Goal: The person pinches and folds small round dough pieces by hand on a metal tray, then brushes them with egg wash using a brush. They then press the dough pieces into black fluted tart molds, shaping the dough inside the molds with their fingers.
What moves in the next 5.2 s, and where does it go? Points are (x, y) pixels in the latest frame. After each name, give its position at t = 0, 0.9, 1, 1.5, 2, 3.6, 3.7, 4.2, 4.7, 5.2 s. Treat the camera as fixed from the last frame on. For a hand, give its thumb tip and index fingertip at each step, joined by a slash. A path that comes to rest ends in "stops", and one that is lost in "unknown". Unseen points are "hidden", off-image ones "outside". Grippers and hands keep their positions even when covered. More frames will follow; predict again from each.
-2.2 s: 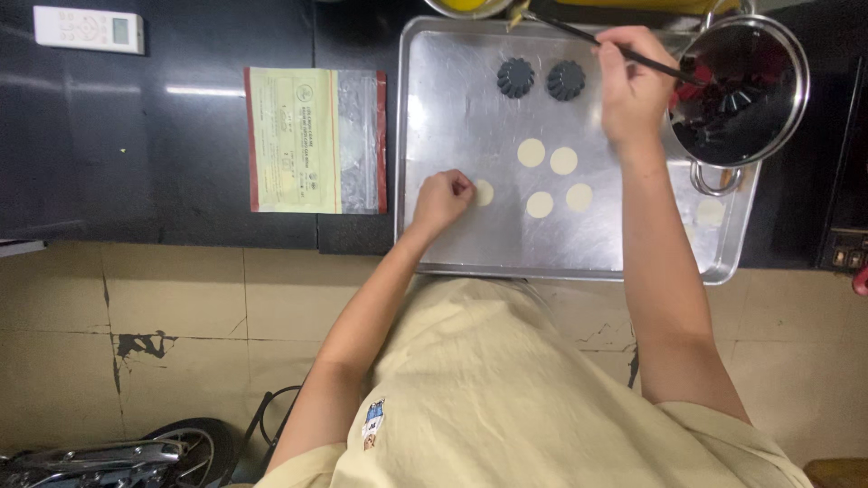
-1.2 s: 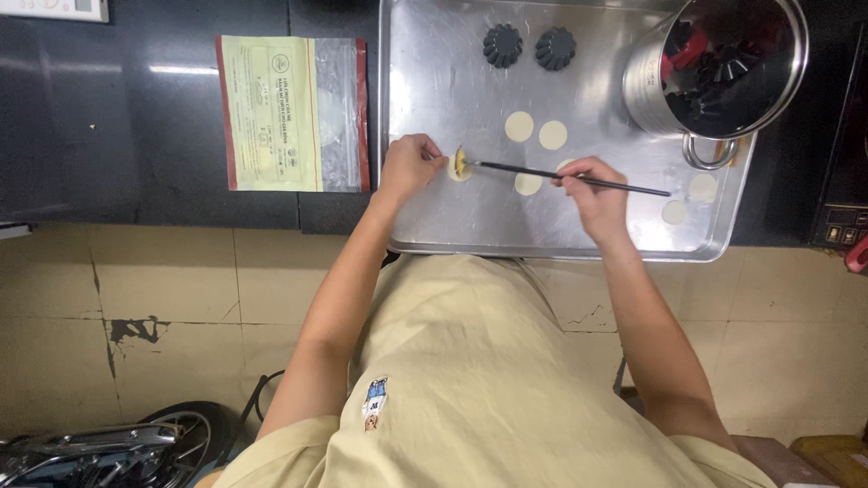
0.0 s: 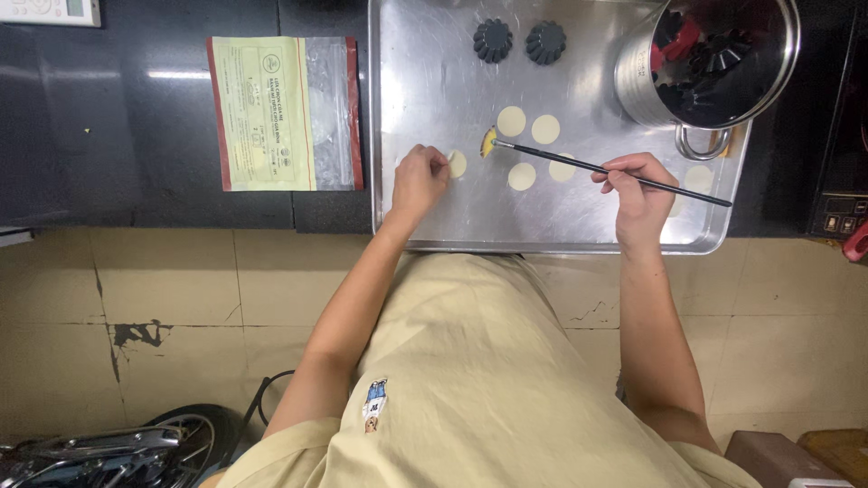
black-handled pastry brush: (606, 171) (588, 174) (575, 173) (561, 171) (549, 171) outside stops
round dough piece: (454, 164) (456, 166) (456, 166) (456, 166) (456, 166) (460, 161) (457, 161) (471, 186) (501, 175) (499, 165)
black fluted tart mold: hidden hidden hidden hidden hidden hidden hidden (725, 64) (691, 75) (693, 76)
left hand: (443, 166)/(442, 162) (438, 173)/(442, 163) (441, 169)/(436, 162) (442, 167)/(437, 165) (441, 167)/(436, 164) (457, 156)/(453, 151) (455, 157)/(452, 148) (466, 191)/(467, 186) (492, 184)/(490, 179) (496, 166)/(492, 165)
right hand: (617, 172)/(613, 168) (594, 168)/(590, 163) (580, 165)/(575, 161) (554, 167)/(548, 165) (543, 168)/(536, 164) outside outside (696, 81)/(710, 61) (724, 63)/(733, 54) (725, 61)/(732, 37)

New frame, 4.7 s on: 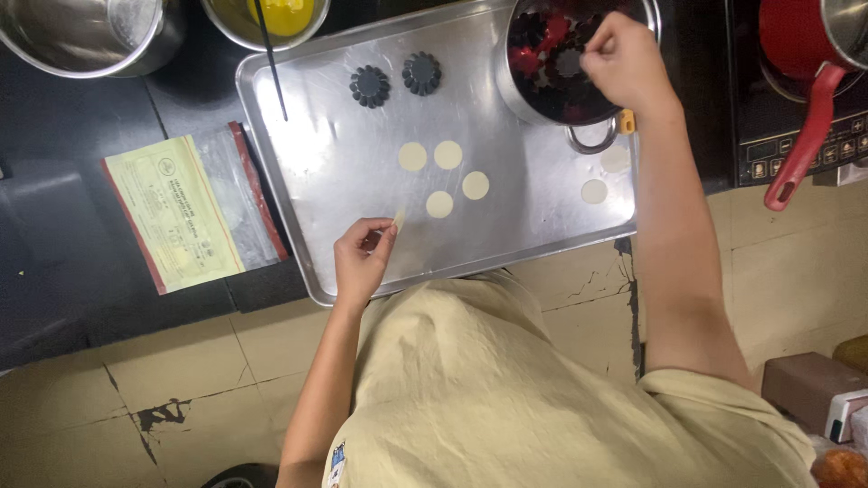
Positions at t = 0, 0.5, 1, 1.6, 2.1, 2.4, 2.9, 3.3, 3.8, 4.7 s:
round dough piece: (399, 220) (393, 211) (362, 83) (352, 71) (356, 71) (357, 72) (347, 71) hidden hidden hidden
black fluted tart mold: (369, 87) (369, 87) (369, 87) (369, 87) (369, 87) (369, 87) (369, 87) (360, 82) (355, 82) (387, 184)
black fluted tart mold: (422, 73) (422, 73) (417, 71) (432, 75) (425, 83) (424, 84) (391, 81) (378, 82) (376, 82) (397, 172)
black fluted tart mold: (570, 64) (570, 65) (550, 75) (550, 75) (550, 75) (550, 75) hidden hidden hidden hidden
left hand: (394, 229)/(392, 224) (392, 211)/(391, 209) (364, 70)/(365, 71) (348, 56)/(348, 57) (352, 62)/(351, 67) (353, 62)/(351, 68) (327, 52)/(341, 64) (313, 47)/(331, 62) (316, 51)/(332, 60) (368, 207)/(346, 169)
right hand: (585, 53)/(591, 42) (582, 52)/(581, 29) (390, 92)/(387, 28) (394, 83)/(405, 45) (394, 92)/(396, 50) (392, 91)/(395, 50) (367, 91)/(359, 44) (358, 95)/(339, 48) (352, 96)/(335, 49) (371, 195)/(368, 155)

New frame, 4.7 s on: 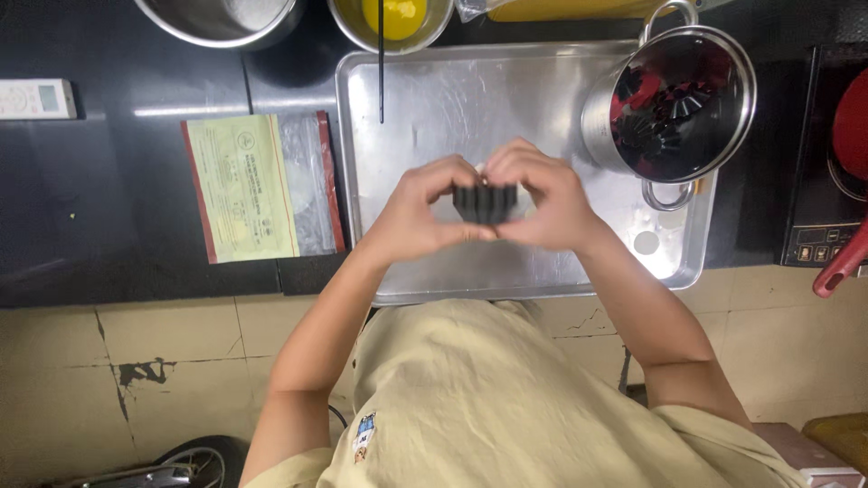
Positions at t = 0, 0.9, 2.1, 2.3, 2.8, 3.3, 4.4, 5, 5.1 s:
round dough piece: hidden hidden hidden hidden (565, 305) (548, 321) hidden (542, 350) (548, 345)
black fluted tart mold: (484, 211) (540, 341) (600, 265) (584, 273) (491, 292) (438, 323) (466, 316) (441, 340) (440, 341)
black fluted tart mold: (484, 198) (563, 345) (648, 272) (631, 283) (561, 300) (549, 318) (494, 330) (544, 348) (549, 343)
left hand: (486, 238)/(472, 198) (555, 369)/(545, 337) (633, 304)/(609, 237) (613, 313)/(588, 234) (483, 343)/(495, 250) (397, 381)/(450, 279) (469, 372)/(454, 285) (396, 408)/(452, 293) (392, 409)/(452, 293)
right hand: (484, 226)/(496, 190) (553, 358)/(582, 341) (637, 301)/(658, 253) (614, 312)/(627, 262) (545, 337)/(555, 265) (558, 361)/(543, 270) (480, 353)/(482, 313) (558, 393)/(539, 306) (568, 387)/(544, 301)

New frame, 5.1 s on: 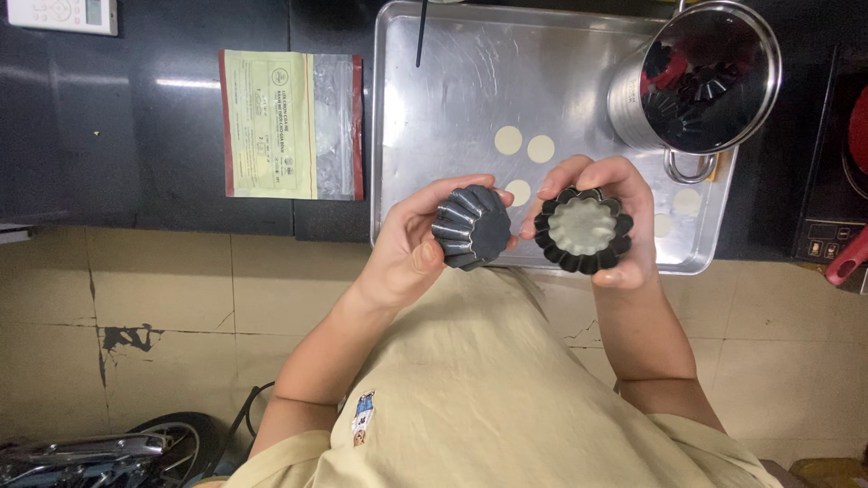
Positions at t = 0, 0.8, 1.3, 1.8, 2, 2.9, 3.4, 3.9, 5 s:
round dough piece: (583, 226) (544, 213) hidden hidden hidden (537, 217) (553, 213) (569, 209) (550, 184)
black fluted tart mold: (471, 228) (477, 220) (496, 228) (502, 232) (506, 234) (509, 219) (507, 211) (488, 212) (451, 173)
black fluted tart mold: (583, 230) (543, 214) (531, 224) (537, 231) (542, 232) (550, 218) (543, 211) (570, 212) (550, 187)
left hand: (429, 252)/(487, 180) (472, 263)/(471, 175) (522, 272)/(489, 182) (530, 284)/(504, 186) (531, 285)/(505, 187) (509, 272)/(495, 173) (512, 256)/(496, 168) (476, 256)/(487, 164) (455, 197)/(455, 155)
right hand: (598, 276)/(582, 186) (528, 256)/(540, 172) (505, 271)/(520, 195) (507, 277)/(528, 201) (509, 278)/(530, 200) (525, 257)/(545, 184) (519, 253)/(540, 180) (571, 265)/(580, 167) (546, 234)/(568, 146)

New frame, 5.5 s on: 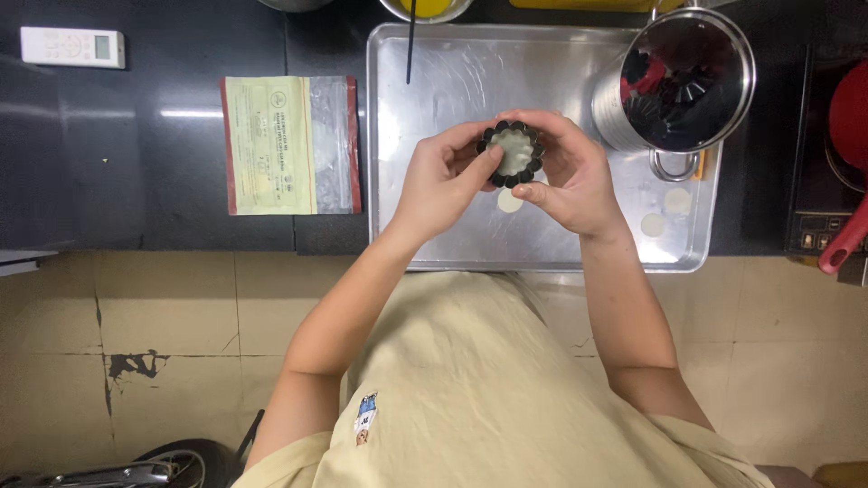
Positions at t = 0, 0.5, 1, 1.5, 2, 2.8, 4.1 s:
round dough piece: (511, 152) (494, 118) (497, 119) (496, 121) (484, 123) (472, 113) (468, 117)
black fluted tart mold: (510, 153) (494, 127) (498, 127) (495, 128) (484, 127) (479, 117) (476, 117)
left hand: (497, 153)/(503, 126) (487, 123)/(482, 100) (489, 121)/(486, 102) (488, 119)/(483, 100) (482, 121)/(476, 102) (475, 114)/(467, 99) (471, 120)/(461, 100)
right hand: (511, 193)/(519, 117) (498, 124)/(503, 98) (501, 123)/(505, 97) (503, 125)/(503, 95) (498, 127)/(508, 99) (490, 132)/(488, 104) (489, 137)/(478, 108)

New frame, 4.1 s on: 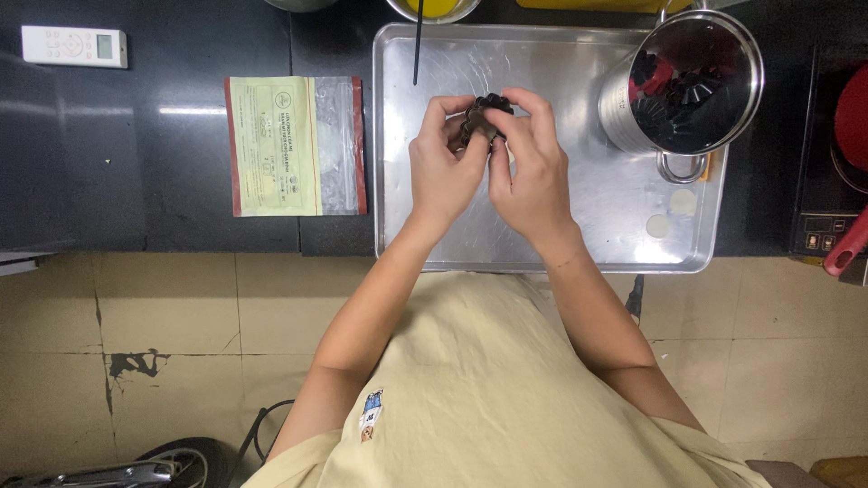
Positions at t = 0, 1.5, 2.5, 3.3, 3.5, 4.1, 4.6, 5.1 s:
round dough piece: (477, 122) (477, 129) (477, 135) (486, 146) (487, 141) (507, 162) (508, 160) (512, 165)
black fluted tart mold: (486, 122) (484, 128) (482, 138) (486, 148) (487, 142) (505, 163) (508, 162) (511, 168)
left hand: (481, 125)/(471, 105) (478, 132)/(476, 106) (481, 137)/(480, 116) (482, 137)/(488, 125) (474, 139)/(485, 122) (499, 159)/(507, 140) (505, 170)/(510, 139) (500, 165)/(514, 133)
right hand: (499, 142)/(488, 114) (487, 146)/(497, 121) (489, 134)/(500, 123) (494, 134)/(505, 120) (494, 168)/(505, 112) (491, 205)/(511, 130) (491, 200)/(518, 133) (490, 198)/(526, 143)

